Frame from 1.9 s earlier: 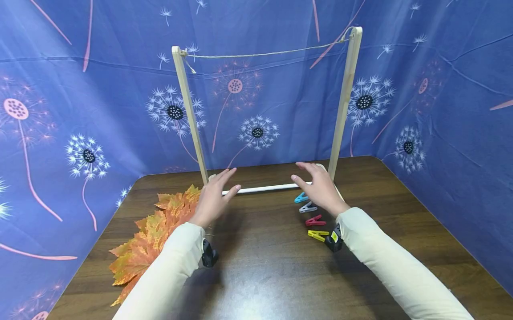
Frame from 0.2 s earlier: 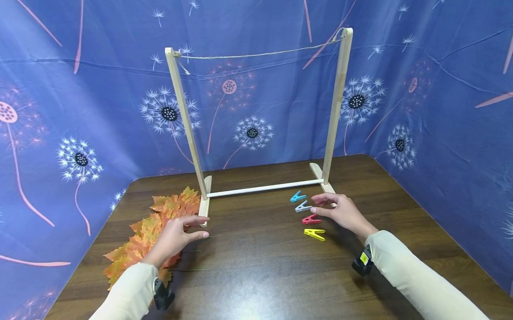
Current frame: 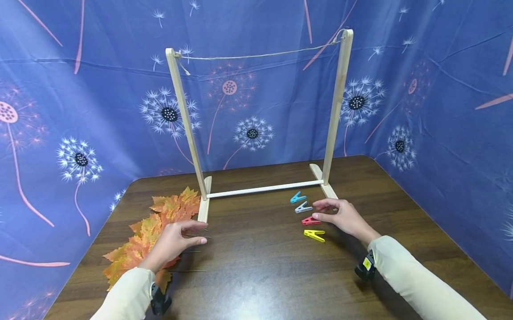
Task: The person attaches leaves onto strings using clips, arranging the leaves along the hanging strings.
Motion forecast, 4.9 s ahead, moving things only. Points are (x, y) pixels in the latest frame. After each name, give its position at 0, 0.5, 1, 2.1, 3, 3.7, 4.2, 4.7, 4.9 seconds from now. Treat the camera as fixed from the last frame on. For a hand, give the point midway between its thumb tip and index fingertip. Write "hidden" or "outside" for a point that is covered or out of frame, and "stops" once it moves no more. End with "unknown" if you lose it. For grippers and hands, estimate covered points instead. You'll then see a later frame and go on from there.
yellow clothespin: (313, 235) (313, 235) (313, 235) hidden (314, 234) (312, 227) (309, 216) (304, 202) (301, 195)
orange maple leaf: (127, 267) (127, 267) (127, 267) (132, 266) (132, 266) (134, 267) (153, 272) (162, 267) (168, 259)
left hand: (210, 234) (205, 256) (202, 275) (199, 275) (196, 274) (198, 263) (200, 250) (204, 232) (204, 224)
right hand: (320, 211) (320, 225) (321, 235) unknown

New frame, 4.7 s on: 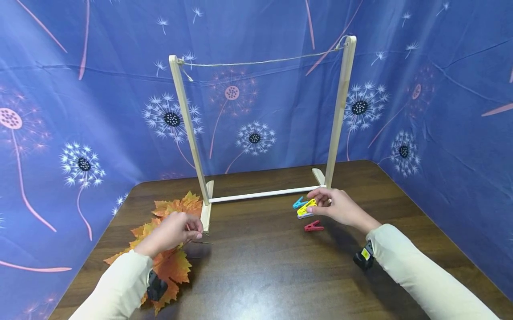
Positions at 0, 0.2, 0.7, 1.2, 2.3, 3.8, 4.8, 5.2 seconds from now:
yellow clothespin: (307, 208) (303, 201) (294, 183) (283, 166) (262, 122) (228, 58) (221, 60) (218, 63)
orange maple leaf: (163, 274) (169, 267) (183, 249) (199, 225) (221, 180) (226, 136) (225, 130) (224, 129)
left hand: (205, 238) (205, 230) (210, 207) (221, 184) (230, 134) (223, 85) (221, 80) (221, 79)
right hand: (314, 207) (311, 201) (299, 181) (288, 163) (269, 119) (234, 51) (228, 52) (226, 53)

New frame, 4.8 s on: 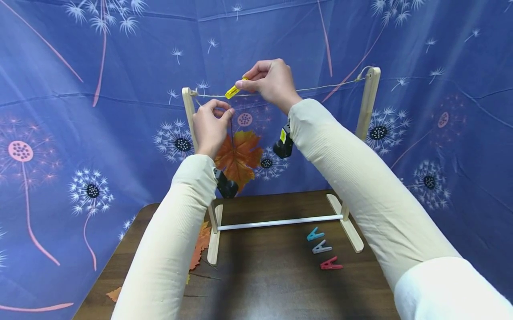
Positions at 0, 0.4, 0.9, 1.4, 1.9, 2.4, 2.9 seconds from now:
yellow clothespin: (236, 88) (233, 91) (233, 92) (235, 96) (237, 103) stops
left hand: (235, 107) (235, 106) (234, 105) (236, 109) (237, 114) stops
right hand: (244, 80) (241, 81) (242, 82) (244, 87) (245, 94) (246, 97) (251, 94)

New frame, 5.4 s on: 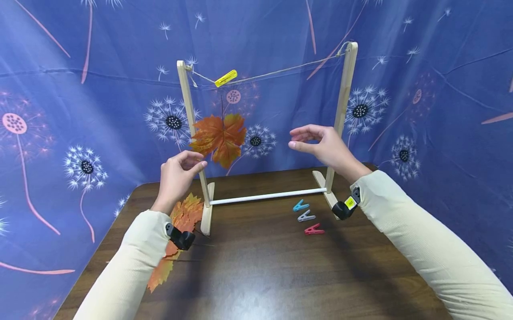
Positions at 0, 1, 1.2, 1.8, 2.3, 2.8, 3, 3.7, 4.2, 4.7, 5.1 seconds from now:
left hand: (207, 160) (199, 203) (198, 212) (195, 236) (196, 252) (196, 262) (196, 264) stops
right hand: (296, 138) (318, 181) (322, 188) (322, 208) (324, 221) (324, 227) (322, 228) (320, 232) stops

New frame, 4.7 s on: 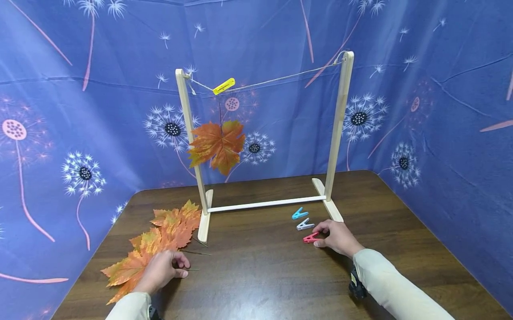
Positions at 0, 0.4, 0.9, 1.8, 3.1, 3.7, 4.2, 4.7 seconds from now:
red clothespin: (313, 237) (312, 238) (312, 238) (312, 238) (309, 229) (313, 210) (315, 190) (305, 174)
orange maple leaf: (131, 270) (131, 270) (131, 270) (130, 272) (145, 268) (162, 256) (182, 246) (206, 225)
left hand: (190, 275) (190, 275) (190, 276) (189, 277) (196, 259) (198, 234) (206, 207) (224, 179)
right hand: (320, 242) (320, 243) (320, 243) (321, 242) (319, 231) (322, 210) (325, 189) (313, 171)

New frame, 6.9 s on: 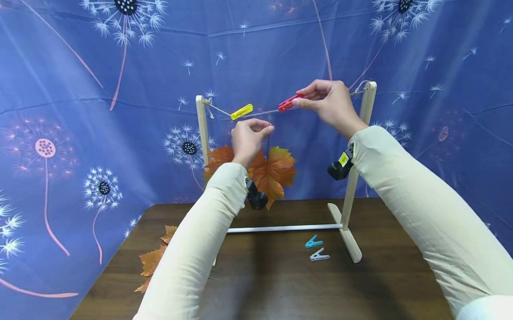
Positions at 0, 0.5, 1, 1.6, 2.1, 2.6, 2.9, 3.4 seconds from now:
red clothespin: (289, 103) (281, 105) (277, 108) (276, 112) stops
left hand: (277, 124) (279, 121) (279, 120) (278, 122) (277, 124) (275, 129) (271, 135) (257, 152)
right hand: (301, 96) (293, 97) (288, 100) (287, 103) (292, 101) (302, 102) (305, 112) (307, 136)

